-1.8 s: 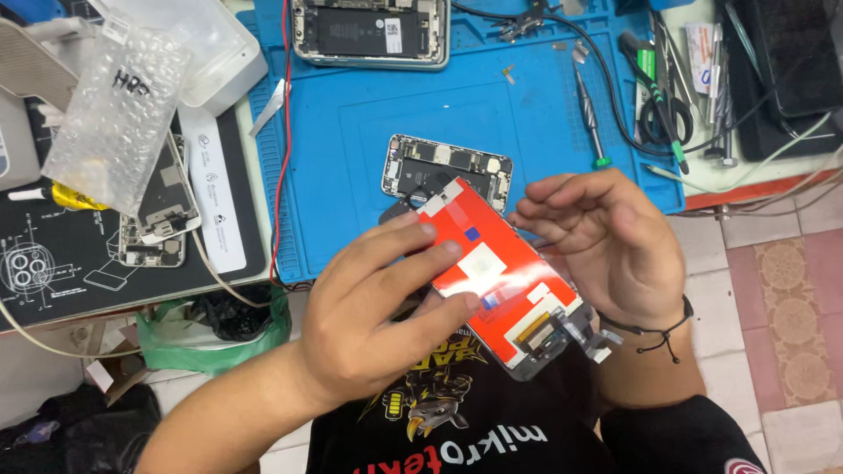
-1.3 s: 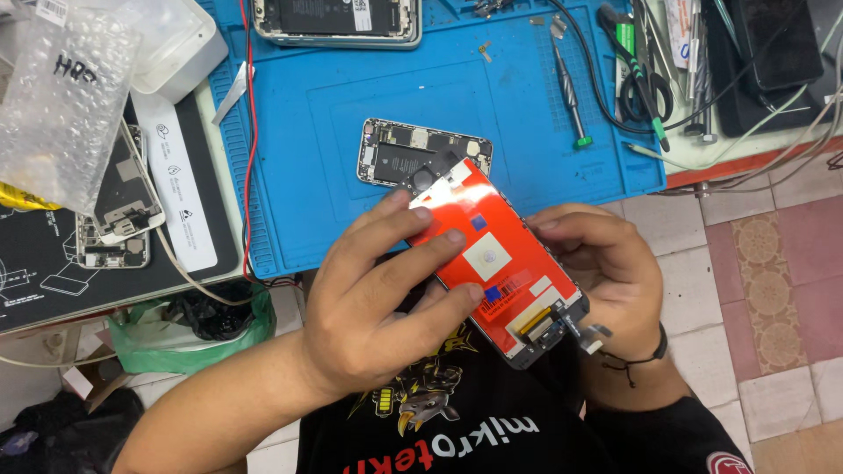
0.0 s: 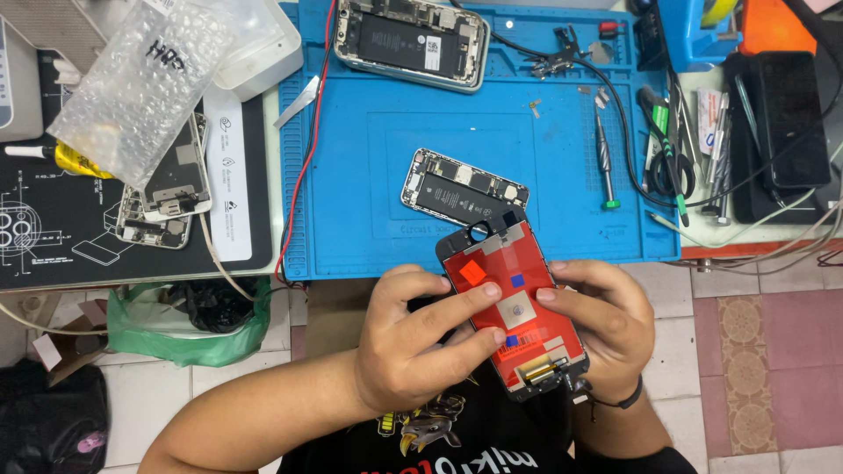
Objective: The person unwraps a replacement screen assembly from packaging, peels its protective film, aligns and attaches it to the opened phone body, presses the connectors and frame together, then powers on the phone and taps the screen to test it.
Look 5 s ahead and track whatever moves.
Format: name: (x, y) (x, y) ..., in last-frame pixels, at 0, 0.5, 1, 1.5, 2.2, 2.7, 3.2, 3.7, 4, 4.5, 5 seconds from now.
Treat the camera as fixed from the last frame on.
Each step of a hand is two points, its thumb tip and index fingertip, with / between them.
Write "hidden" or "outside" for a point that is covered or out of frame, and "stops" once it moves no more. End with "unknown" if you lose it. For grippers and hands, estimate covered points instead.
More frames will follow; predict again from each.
replacement screen assembly with red backing: (514, 307) (510, 307) (494, 314) (481, 312) (475, 302) (507, 265) (520, 307) (439, 261) (374, 192) (319, 153) (334, 160)
left hand: (475, 331)/(498, 332) (476, 340)/(493, 330) (468, 304)/(464, 238) (468, 311)/(462, 243) (463, 299)/(444, 244) (466, 274)/(429, 226) (475, 329)/(494, 310) (449, 304)/(448, 260) (393, 236)/(381, 190) (340, 180)/(324, 143) (353, 187)/(340, 153)
right hand: (522, 326)/(550, 291) (521, 325)/(548, 297) (520, 324)/(532, 311) (532, 311)/(525, 309) (543, 269)/(551, 247) (514, 303)/(515, 252) (527, 306)/(522, 280) (488, 323)/(480, 277) (537, 277)/(529, 251) (530, 192)/(537, 161) (482, 153)/(483, 134)

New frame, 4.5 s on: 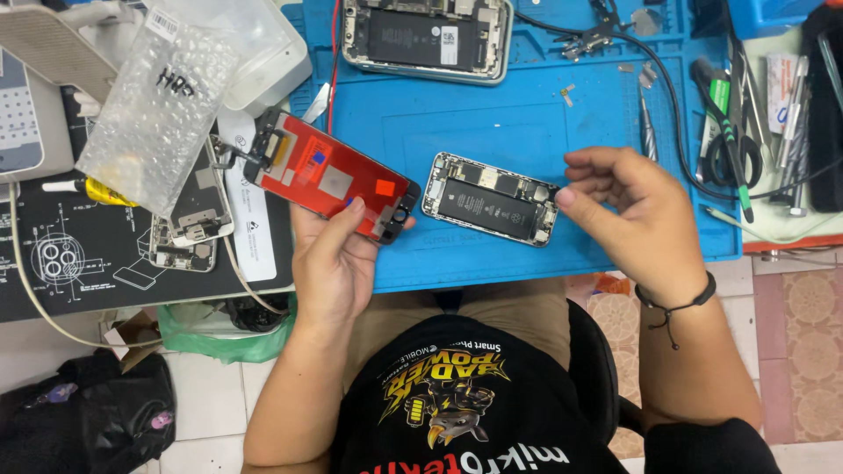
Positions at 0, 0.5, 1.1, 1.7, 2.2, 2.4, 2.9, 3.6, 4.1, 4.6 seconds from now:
replacement screen assembly with red backing: (332, 176) (348, 180) (370, 188) (328, 219) (111, 282) (102, 275) (191, 256) (373, 246) (497, 272) (544, 261)
bubble wrap pouch with marker writing: (158, 112) (158, 112) (157, 134) outside (205, 10) (257, 38) stops
left hand: (355, 204)/(337, 164) (370, 208)/(355, 171) (383, 215)/(379, 185) (335, 257)/(336, 223) (145, 292)/(107, 270) (133, 279)/(101, 260) (225, 272)/(188, 249) (407, 284)/(378, 240) (509, 311)/(512, 279) (388, 241)/(524, 269)
right hand: (562, 201)/(571, 165) (506, 167)/(507, 145) (188, 136)/(82, 115) (200, 12)/outside (181, 74)/(136, 23) (208, 109)/(184, 71) (320, 233)/(311, 207) (462, 241)/(452, 223) (553, 318)/(528, 274) (613, 260)/(606, 245)

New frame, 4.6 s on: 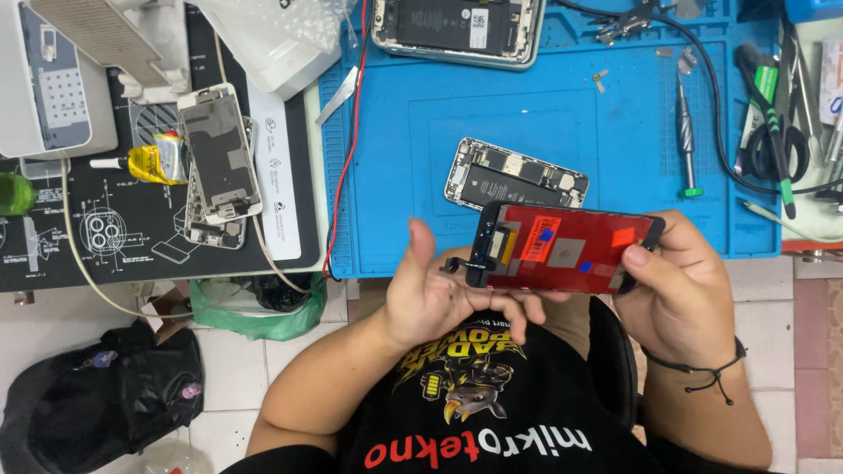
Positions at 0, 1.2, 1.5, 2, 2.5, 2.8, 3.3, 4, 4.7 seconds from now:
replacement screen assembly with red backing: (566, 250) (468, 139) (398, 140) (386, 208) (387, 211) (402, 204) (390, 218) (399, 221) (399, 221)
opened phone body with exposed battery: (516, 178) (516, 178) (520, 185) (509, 210) stops
left hand: (409, 222)/(545, 256) (429, 170)/(486, 139) (434, 208)/(413, 101) (428, 279)/(412, 153) (431, 278)/(413, 162) (440, 266)/(421, 156) (436, 267)/(422, 163) (445, 262)/(426, 167) (446, 261)/(428, 160)
right hand: (639, 250)/(633, 235) (586, 207)/(562, 209) (555, 234)/(579, 172) (554, 241)/(542, 171) (553, 230)/(546, 168) (530, 228)/(539, 194) (476, 242)/(479, 216) (466, 233)/(467, 199) (458, 231)/(458, 197)

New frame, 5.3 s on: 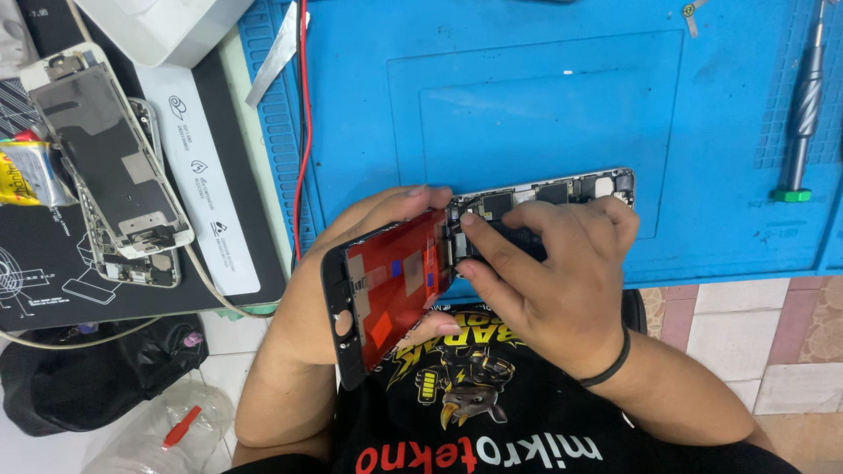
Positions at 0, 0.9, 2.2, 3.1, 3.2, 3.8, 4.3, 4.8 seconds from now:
replacement screen assembly with red backing: (386, 287) (392, 290) (402, 291) (400, 293) (403, 296) (403, 300) (398, 318) (395, 313)
opened phone body with exposed battery: (540, 217) (539, 220) (528, 234) (525, 234) (527, 235) (515, 234) (503, 229) (494, 228)
left hand: (454, 331)/(423, 192) (456, 337)/(431, 197) (451, 342)/(424, 212) (454, 333)/(418, 206) (455, 336)/(422, 207) (449, 334)/(413, 207) (439, 337)/(414, 204) (433, 334)/(412, 196)
right hand: (466, 267)/(468, 226) (467, 264)/(469, 225) (482, 231)/(479, 212) (481, 231)/(475, 213) (485, 233)/(476, 215) (490, 235)/(476, 209) (475, 243)/(465, 207) (471, 243)/(471, 207)

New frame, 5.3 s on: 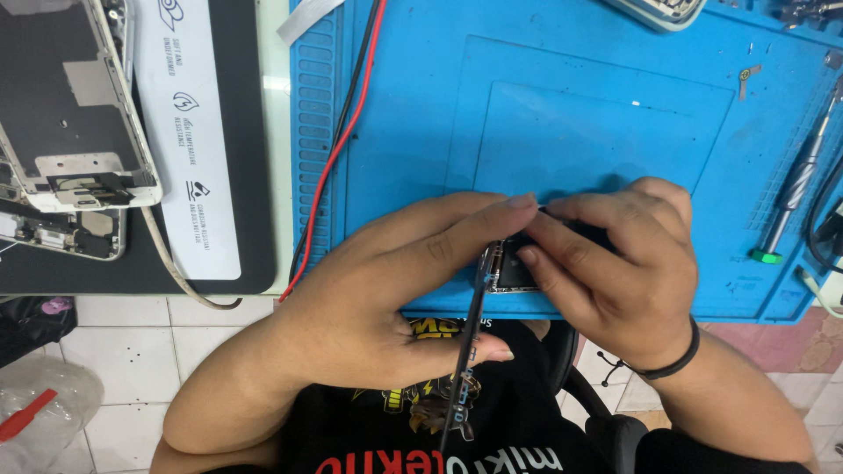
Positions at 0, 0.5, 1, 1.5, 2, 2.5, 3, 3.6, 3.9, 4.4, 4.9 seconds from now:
replacement screen assembly with red backing: (468, 340) (473, 346) (475, 346) (475, 344) (473, 341) (472, 339) (470, 336) (469, 337) (467, 334) (467, 334) (466, 322)
left hand: (502, 369)/(525, 202) (499, 372)/(529, 214) (498, 370)/(528, 208) (491, 360)/(525, 212) (499, 364)/(527, 210) (503, 364)/(528, 206) (504, 365)/(518, 207) (502, 366)/(511, 212) stops
right hand: (528, 253)/(533, 223) (530, 254)/(535, 231) (531, 252)/(532, 224) (529, 249)/(534, 222) (526, 244)/(534, 223) (529, 243)/(543, 224) (537, 249)/(532, 224) (530, 245)/(523, 222) (517, 254)/(525, 219) (507, 266)/(527, 221) (514, 272)/(522, 224)

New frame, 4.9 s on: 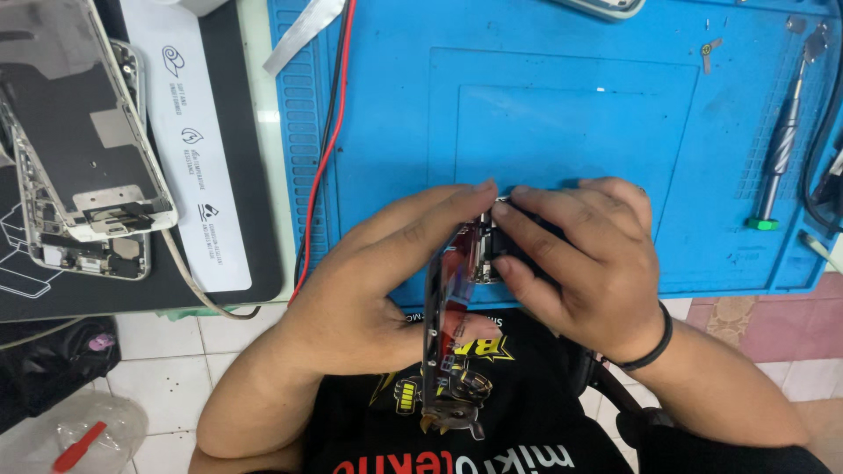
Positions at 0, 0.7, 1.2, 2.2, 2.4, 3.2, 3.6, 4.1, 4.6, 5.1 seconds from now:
opened phone body with exposed battery: (551, 237) (571, 240) (580, 250) (581, 262) (585, 250) (573, 239) (572, 257) stops
left hand: (489, 344)/(478, 202) (499, 351)/(500, 201) (501, 348)/(489, 201) (494, 345)/(477, 198) (493, 340)/(475, 197) (497, 341)/(474, 192) (502, 348)/(484, 193) (500, 359)/(501, 209) (501, 361)/(506, 215) (502, 366)/(507, 216)
right hand: (500, 259)/(500, 212) (505, 266)/(508, 221) (502, 274)/(513, 228) (535, 281)/(554, 236) (626, 258)/(664, 218) (560, 279)/(614, 221) (558, 307)/(575, 208) (544, 305)/(530, 209) stops

